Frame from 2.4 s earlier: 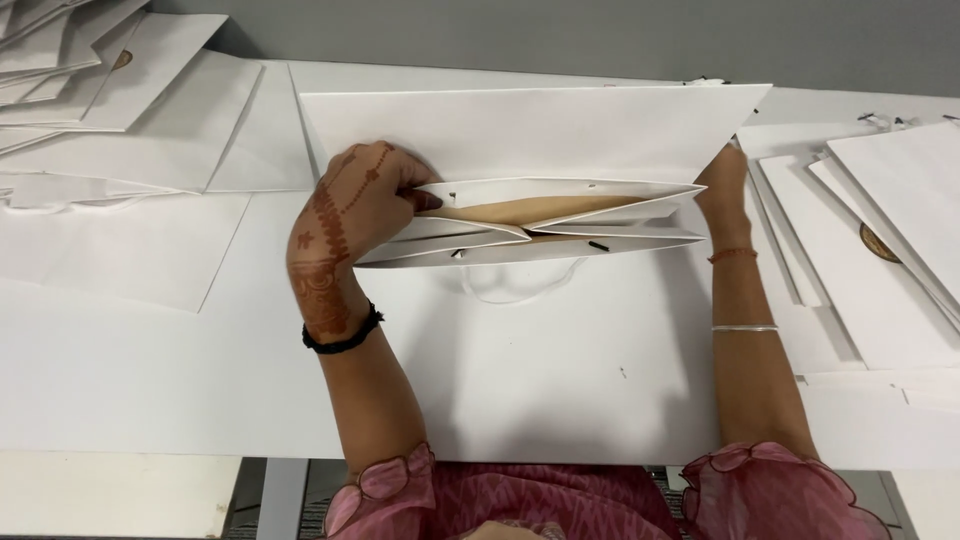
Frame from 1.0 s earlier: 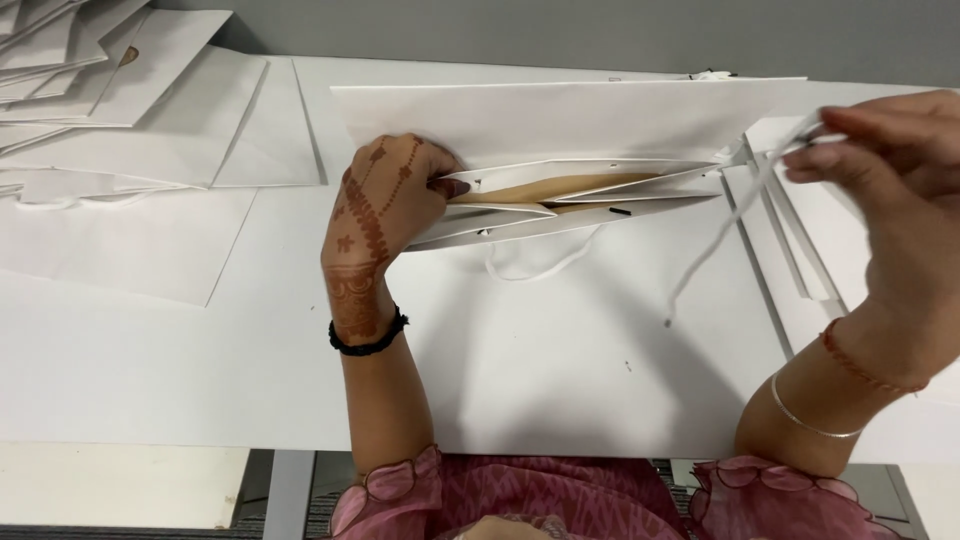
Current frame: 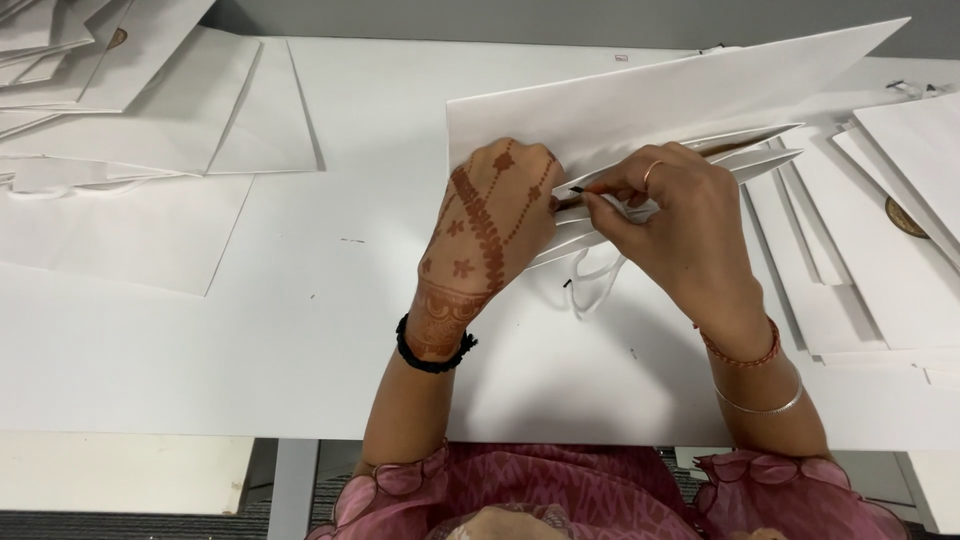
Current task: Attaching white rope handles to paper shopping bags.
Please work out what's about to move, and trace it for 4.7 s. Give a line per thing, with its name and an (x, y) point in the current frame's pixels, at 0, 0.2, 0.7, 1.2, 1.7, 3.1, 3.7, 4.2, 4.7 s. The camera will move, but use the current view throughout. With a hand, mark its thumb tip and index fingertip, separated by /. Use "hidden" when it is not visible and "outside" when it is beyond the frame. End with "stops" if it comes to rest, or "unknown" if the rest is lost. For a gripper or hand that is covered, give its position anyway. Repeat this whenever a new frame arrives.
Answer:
white paper bag with round logo: (638, 150) (646, 147) (662, 150) (644, 152) (650, 185) (651, 142) (621, 121) (596, 124) (596, 124)
white rope handle: (607, 270) (608, 274) (598, 280) (599, 249) (574, 271) (571, 229) (661, 251) (649, 277) (635, 309)
left hand: (556, 197)/(542, 194) (567, 206)/(559, 200) (586, 209)/(571, 207) (573, 203)/(565, 190) (549, 235)/(544, 178) (545, 177)/(547, 160) (508, 137)/(525, 122) (493, 135)/(505, 119) (491, 143)/(505, 125)
right hand: (593, 200)/(594, 188) (599, 206)/(605, 195) (601, 211)/(616, 216) (634, 154)/(624, 142) (596, 214)/(593, 211) (575, 211)/(612, 227) (754, 300)/(739, 303) unknown

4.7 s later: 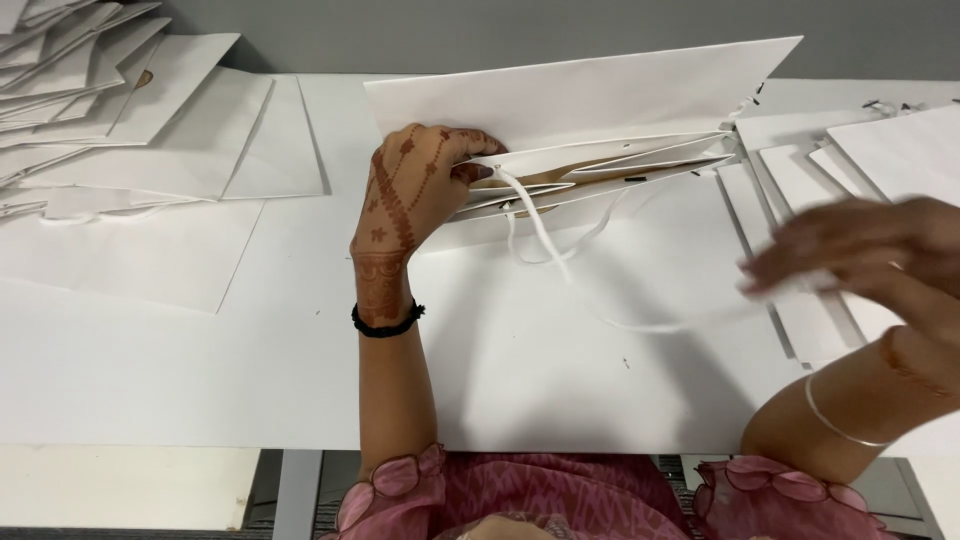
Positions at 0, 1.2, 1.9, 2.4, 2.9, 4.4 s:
white paper bag with round logo: (578, 150) (608, 187) (595, 166) (595, 177) (600, 173) (593, 192)
white rope handle: (615, 318) (524, 300) (624, 149) hidden hidden (651, 235)
left hand: (482, 169)/(494, 152) (523, 214)/(513, 205) (503, 188)/(513, 181) (493, 180)/(501, 173) (494, 176)/(504, 170) (622, 209)/(632, 190)
right hand: (797, 233)/(759, 213) (554, 218)/(541, 213) (809, 85)/(804, 81) unknown

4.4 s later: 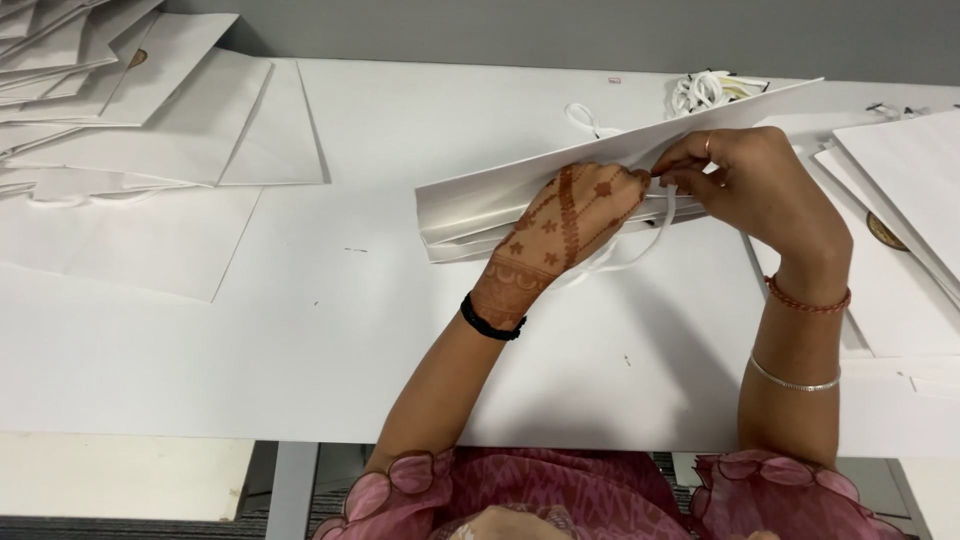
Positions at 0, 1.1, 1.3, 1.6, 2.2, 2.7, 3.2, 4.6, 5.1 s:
white paper bag with round logo: (600, 187) (576, 175) (575, 175) (575, 171) (575, 159) (575, 156) (580, 153) (562, 156) (617, 175)
white rope handle: (657, 233) (629, 238) (633, 238) (640, 239) (636, 244) (640, 244) (644, 236) (654, 217) (648, 130)
left hand: (629, 205)/(640, 187) (594, 189)/(594, 192) (596, 190)/(595, 194) (598, 191)/(603, 196) (589, 192)/(601, 193) (584, 182)/(617, 173) (580, 180)/(618, 161) (586, 167)/(602, 157) (547, 152)/(541, 143)
right hand: (673, 173)/(660, 156) (643, 173)/(633, 175) (641, 173)/(635, 178) (641, 180)/(634, 180) (642, 184)/(635, 179) (649, 175)/(638, 178) (653, 178)/(655, 156) (683, 170)/(683, 185) (776, 124)/(760, 102)

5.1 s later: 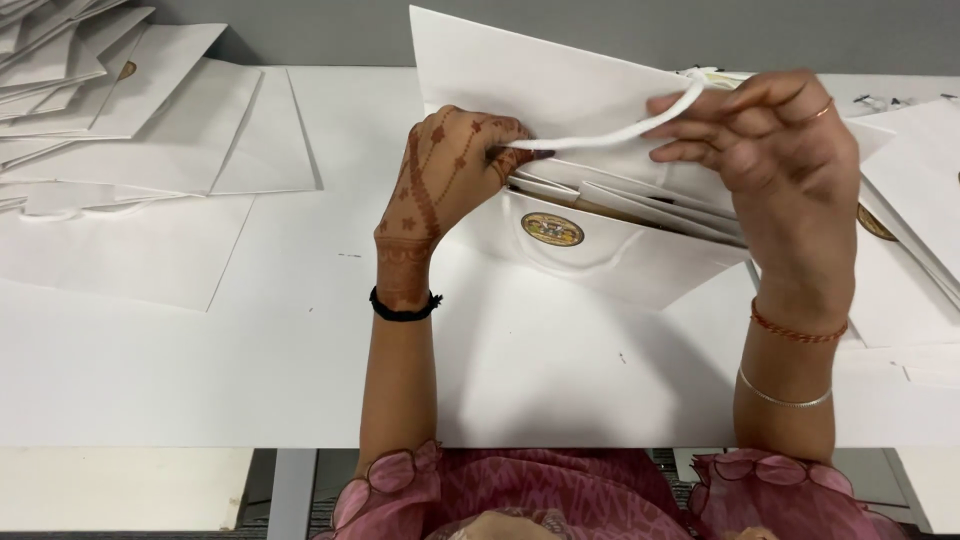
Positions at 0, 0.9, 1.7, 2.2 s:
white paper bag with round logo: (600, 180) (572, 255) (585, 324) (562, 271)
white rope handle: (622, 135) (644, 133) (632, 169) (582, 82)
left hand: (531, 160)/(525, 151) (589, 193)/(618, 137) (640, 207)/(656, 116) (475, 228)/(518, 9)
right hand: (745, 125)/(729, 105) (668, 124)/(672, 141) (689, 183)/(720, 112) (664, 244)/(703, 82)

